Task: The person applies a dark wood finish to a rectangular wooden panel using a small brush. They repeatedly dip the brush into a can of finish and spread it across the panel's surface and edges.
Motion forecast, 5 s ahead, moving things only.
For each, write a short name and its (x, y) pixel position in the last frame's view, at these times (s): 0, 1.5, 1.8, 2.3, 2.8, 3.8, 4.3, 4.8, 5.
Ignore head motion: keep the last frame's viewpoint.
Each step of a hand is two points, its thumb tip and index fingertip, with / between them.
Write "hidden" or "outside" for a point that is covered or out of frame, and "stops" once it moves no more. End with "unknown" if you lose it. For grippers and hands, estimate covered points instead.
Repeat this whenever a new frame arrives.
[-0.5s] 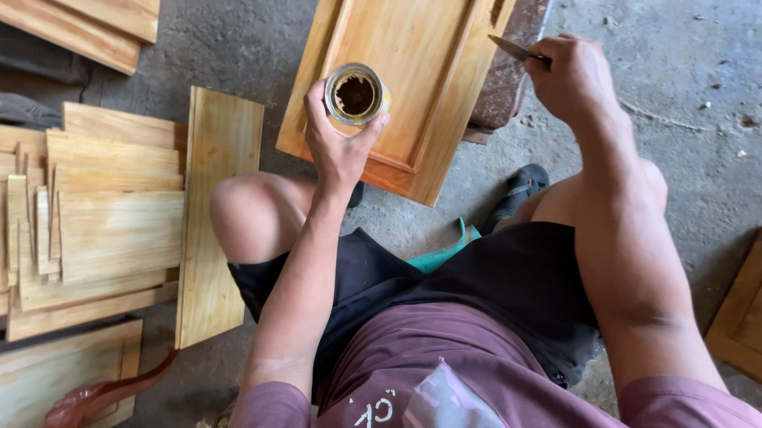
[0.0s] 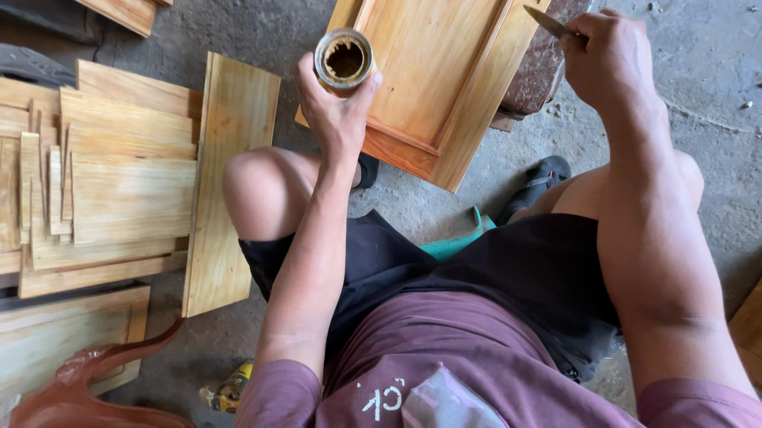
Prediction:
small open metal can: (344, 62) (351, 55) (409, 76) (452, 110) (460, 127) (414, 100) (411, 94) (434, 92) (439, 87)
small knife-like applicator: (557, 27) hidden (527, 84) (514, 114) (525, 124) (478, 173) (461, 191) (525, 86) (518, 79)
left hand: (375, 73)/(324, 54) (371, 66)/(316, 29) (420, 100)/(387, 47) (463, 130)/(445, 81) (466, 150)/(460, 97) (429, 111)/(388, 77) (426, 112)/(391, 70) (449, 114)/(419, 63) (454, 110)/(424, 59)

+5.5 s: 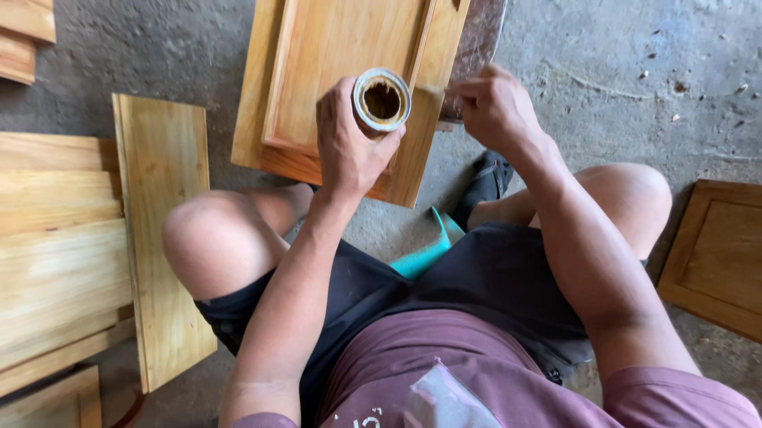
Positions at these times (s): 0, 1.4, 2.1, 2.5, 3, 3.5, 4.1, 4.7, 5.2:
small open metal can: (381, 102) (428, 77) (415, 56) (396, 40) stops
small knife-like applicator: (443, 90) (442, 39) (436, 10) (484, 58) (489, 102) (473, 112) (487, 100) (465, 112) (540, 87)
framed wooden cabinet door panel: (352, 48) outside (380, 55) (358, 54) stops
left hand: (399, 124)/(360, 77) (440, 136)/(387, 85) (312, 198)/(303, 141) (421, 94)/(351, 35) (425, 59)/(367, 28) stops
right hand: (467, 94)/(452, 87) (409, 112)/(448, 36) (401, 82)/(446, 19) (494, 82)/(490, 65) (500, 125)/(493, 106) (492, 129)/(483, 110) (499, 116)/(487, 99) (485, 127)/(474, 108) (543, 116)/(540, 96)

